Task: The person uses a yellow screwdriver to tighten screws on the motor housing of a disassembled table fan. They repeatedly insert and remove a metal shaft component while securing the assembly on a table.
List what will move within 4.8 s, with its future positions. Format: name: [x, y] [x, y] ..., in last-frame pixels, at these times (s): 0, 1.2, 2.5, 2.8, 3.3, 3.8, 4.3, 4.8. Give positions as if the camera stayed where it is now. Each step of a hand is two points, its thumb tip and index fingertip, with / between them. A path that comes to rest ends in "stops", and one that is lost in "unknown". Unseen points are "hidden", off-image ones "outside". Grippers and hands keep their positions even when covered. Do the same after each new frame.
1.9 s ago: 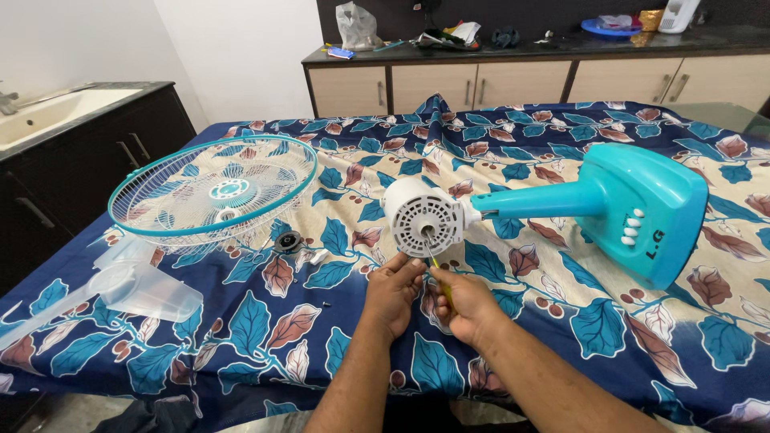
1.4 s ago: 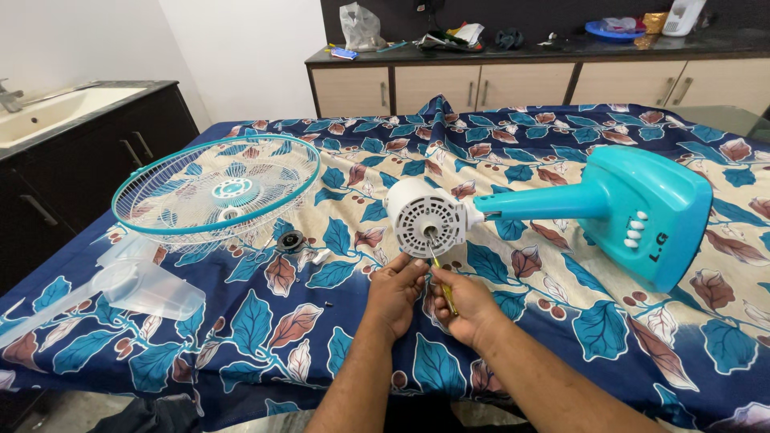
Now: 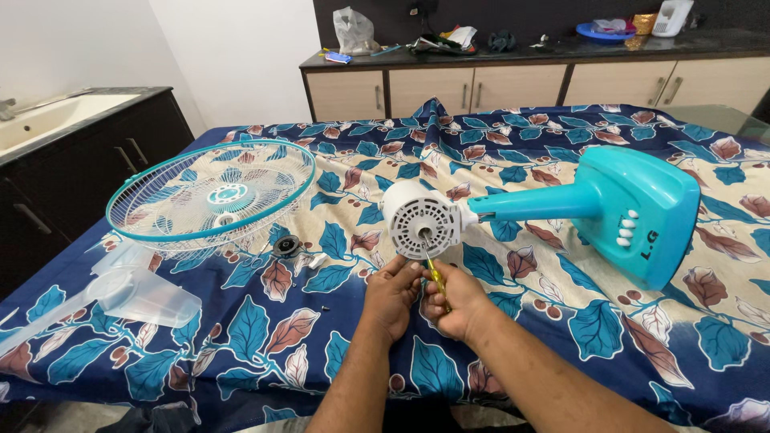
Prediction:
yellow screwdriver: [436, 277] [437, 286] [440, 290] [440, 291] [439, 305] [427, 301] [437, 307] [355, 294]
small dark screw: [325, 309] [325, 309] hidden [321, 306] hidden hidden hidden [449, 271]
left hand: [417, 265]/[419, 256] [415, 267]/[418, 252] [345, 289]/[347, 274] [316, 309]/[316, 296] [369, 302]/[366, 296] [422, 300]/[417, 298] [418, 308]/[414, 301] [329, 303]/[326, 302]
right hand: [438, 257]/[428, 274] [428, 256]/[425, 269] [436, 296]/[440, 288] [431, 299]/[442, 289] [427, 312]/[433, 298] [425, 303]/[428, 295] [448, 271]/[454, 270] [454, 268]/[458, 270]

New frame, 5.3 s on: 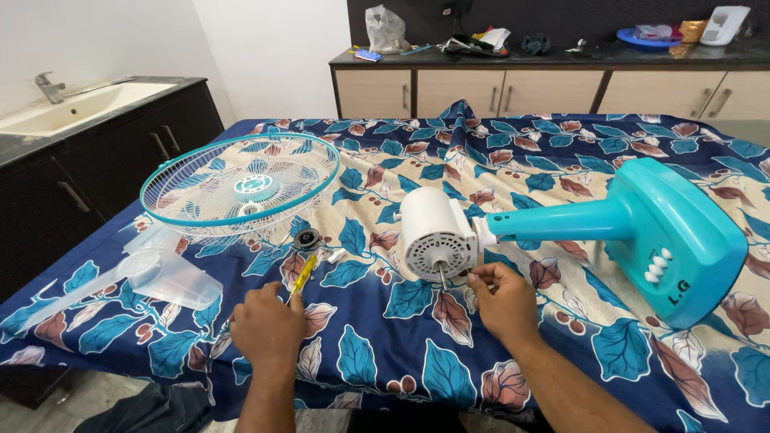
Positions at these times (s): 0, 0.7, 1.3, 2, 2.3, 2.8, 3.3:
teal table fan body with white motor: [569, 223] [589, 211] [589, 207] stops
left hand: [297, 294]/[279, 289] [384, 246]/[395, 246] [444, 261]/[424, 239] [454, 264]/[447, 263] stops
right hand: [469, 277]/[473, 277] [476, 244]/[465, 260] [491, 236]/[479, 248] [465, 256]/[472, 252] [461, 252]/[464, 252] [458, 247]/[467, 247] [460, 242]/[469, 240]

